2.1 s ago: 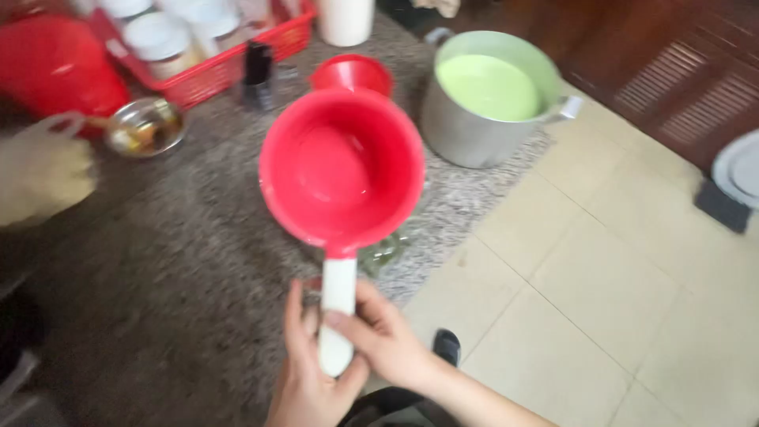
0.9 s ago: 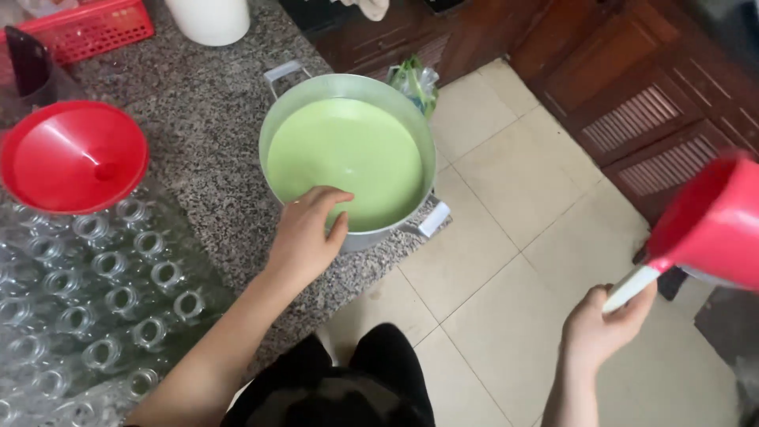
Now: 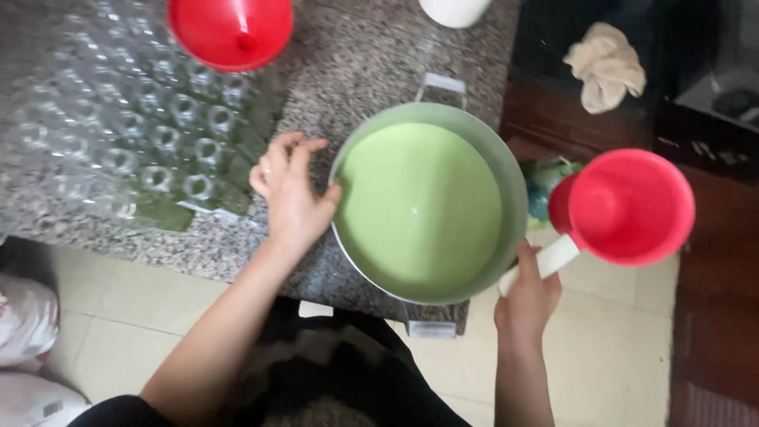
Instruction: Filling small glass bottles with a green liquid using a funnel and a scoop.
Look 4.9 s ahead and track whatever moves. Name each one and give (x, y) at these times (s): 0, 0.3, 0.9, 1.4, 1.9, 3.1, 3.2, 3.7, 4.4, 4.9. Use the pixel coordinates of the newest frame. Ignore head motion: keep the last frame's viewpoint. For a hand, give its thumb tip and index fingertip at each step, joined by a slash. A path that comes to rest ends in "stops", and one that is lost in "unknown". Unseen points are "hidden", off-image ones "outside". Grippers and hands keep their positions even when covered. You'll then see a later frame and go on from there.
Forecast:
red scoop with white handle: (623, 211) (664, 216) (637, 204) (634, 198) (597, 204) (534, 228) (538, 217) (568, 228) (526, 205) (513, 192)
metal pot of green liquid: (427, 204) (450, 209) (425, 198) (425, 192) (400, 186) (368, 219) (368, 216) (365, 220) (321, 193) (321, 193)
left hand: (336, 189)/(325, 147) (350, 194)/(335, 140) (325, 176)/(324, 157) (325, 160)/(329, 143) (308, 132)/(310, 123) (15, 126)/(70, 112) (15, 127)/(71, 112) (43, 86)/(90, 82) (60, 5)/(125, 24) outside/(165, 13)
right hand: (522, 247)/(532, 251) (542, 253)/(548, 251) (519, 244)/(526, 243) (512, 248)/(520, 240) (476, 256)/(489, 245) (450, 261)/(458, 263) (450, 259)/(461, 259) (455, 244)/(472, 238) (413, 238)/(444, 229) (403, 228)/(436, 219)

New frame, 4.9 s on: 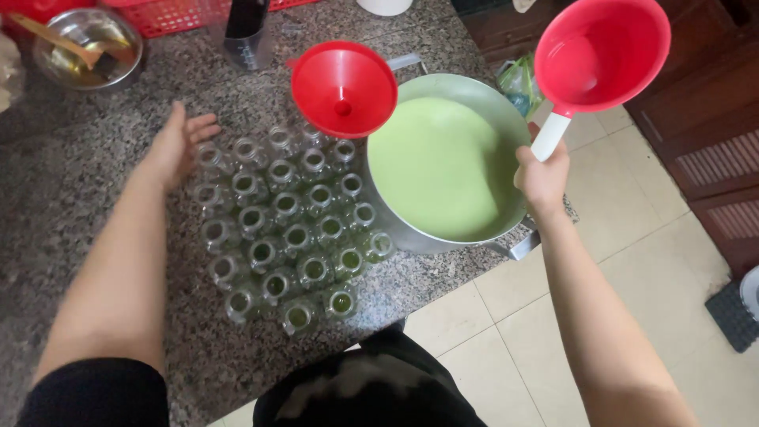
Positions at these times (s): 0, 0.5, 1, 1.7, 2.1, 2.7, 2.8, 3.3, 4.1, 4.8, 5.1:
red scoop with white handle: (598, 59) (588, 51) (589, 52) (594, 46) (593, 44) (590, 53) (591, 54) (595, 66) (580, 57) (580, 46) (575, 41)
small glass bottle: (298, 317) (298, 317) (298, 317) (298, 317) (298, 317) (298, 317) (298, 317) (298, 317) (301, 303) (382, 273) (384, 269)
small glass bottle: (340, 302) (340, 302) (340, 302) (340, 302) (340, 302) (340, 302) (340, 302) (340, 302) (333, 286) (403, 251) (410, 253)
left hand: (177, 101)/(216, 112) (315, 103)/(320, 117) (334, 82)/(336, 99) (216, 111)/(244, 134) (183, 119)/(212, 131) (200, 259)/(219, 230) (204, 258)/(220, 229) (203, 270)/(237, 236) (352, 312)/(292, 301) (415, 266)/(363, 275) (417, 270)/(362, 269)
right hand: (519, 149)/(536, 128) (516, 148)/(533, 124) (515, 147)/(531, 123) (519, 146)/(533, 124) (519, 146)/(536, 124) (527, 146)/(541, 122) (529, 147)/(540, 124) (530, 150)/(542, 129) (512, 148)/(534, 127) (507, 142)/(529, 122) (505, 141)/(528, 123)

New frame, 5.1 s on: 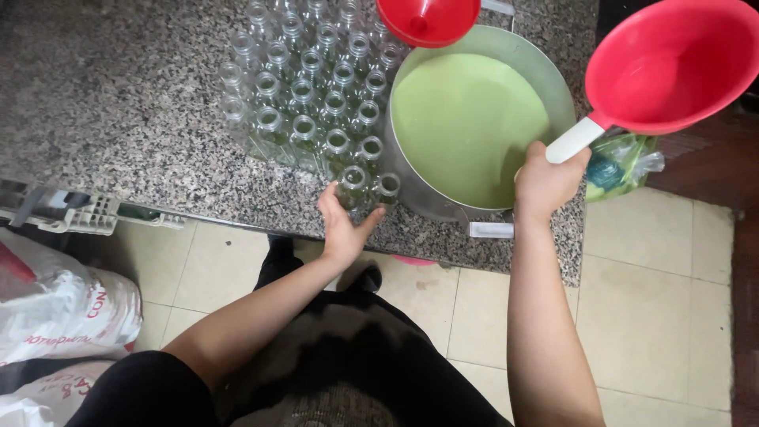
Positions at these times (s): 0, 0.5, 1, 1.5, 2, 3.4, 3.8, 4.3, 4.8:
red scoop with white handle: (668, 69) (663, 77) (631, 79) (627, 89) (629, 93) (637, 95) (636, 96) (636, 93) (642, 89)
small glass bottle: (353, 184) (334, 177) stops
small glass bottle: (387, 189) (368, 184) stops
small glass bottle: (270, 126) (270, 126) (270, 126) (259, 142) (289, 191) (343, 188) stops
small glass bottle: (237, 116) (237, 116) (226, 121) (215, 126) (241, 173) (266, 153) stops
small glass bottle: (234, 81) (234, 81) (234, 81) (234, 81) (234, 81) (234, 81) (214, 114) (259, 140) hidden
left hand: (385, 211)/(339, 181) (320, 215)/(285, 176) (263, 129)/(249, 92) (258, 155)/(254, 121) (288, 202)/(286, 171) (231, 123)/(197, 88) (203, 120)/(206, 100) (247, 151)/(259, 123) (273, 130)/(287, 107)
right hand: (540, 143)/(573, 137) (541, 151)/(580, 143) (538, 157)/(561, 143) (536, 161)/(562, 145) (534, 160)/(557, 145) (536, 164)/(559, 153) (534, 165)/(557, 153) (535, 164)/(557, 153) (524, 153)/(550, 149)

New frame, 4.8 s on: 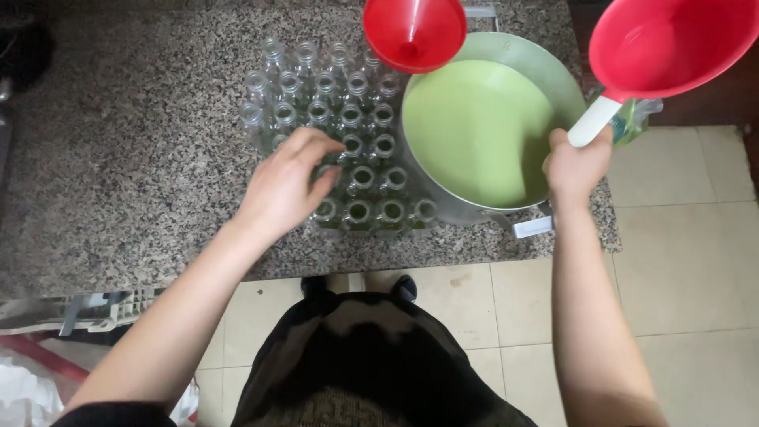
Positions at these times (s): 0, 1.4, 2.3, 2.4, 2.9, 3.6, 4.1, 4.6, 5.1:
red scoop with white handle: (666, 45) (550, 90) (566, 45) (565, 14) outside outside outside outside outside
red funnel: (414, 31) (414, 31) (428, 1) (429, 1) (435, 5) (441, 12) (449, 14) stops
left hand: (331, 175)/(338, 150) (405, 29)/(386, 8) (402, 7)/(404, 10) (405, 10)/(407, 10) (410, 11)/(411, 10) (414, 14)/(414, 12) stops
right hand: (558, 132)/(583, 122) (540, 172)/(552, 144) (579, 153)/(584, 111) (569, 127)/(581, 82) (540, 94)/(572, 48) (546, 96)/(575, 48) (543, 97)/(574, 49) (541, 96)/(570, 47) (537, 99)/(567, 48)

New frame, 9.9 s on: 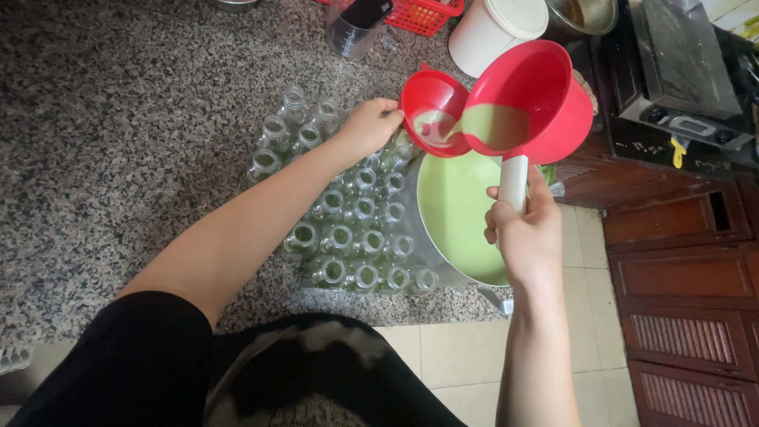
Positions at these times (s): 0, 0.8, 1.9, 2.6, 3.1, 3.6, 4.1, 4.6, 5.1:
red scoop with white handle: (525, 106) (522, 103) (541, 143) (535, 144) (532, 147) (502, 105) (490, 88) (488, 83) (514, 165)
red funnel: (435, 114) (434, 112) (427, 101) (427, 92) (402, 84) (401, 96) stops
left hand: (404, 114)/(402, 109) (404, 114)/(401, 109) (395, 96)/(395, 108) (384, 90)/(392, 102) (361, 80)/(368, 92) (366, 93)/(370, 89) (375, 93)/(372, 90) (374, 92)/(369, 90) (368, 87)/(366, 93)
right hand: (501, 210)/(530, 168) (501, 210)/(527, 167) (514, 219)/(531, 190) (512, 219)/(515, 189) (509, 220)/(511, 194) (466, 209)/(494, 161) (450, 198)/(478, 150) (458, 202)/(483, 155) (483, 243)/(505, 210)

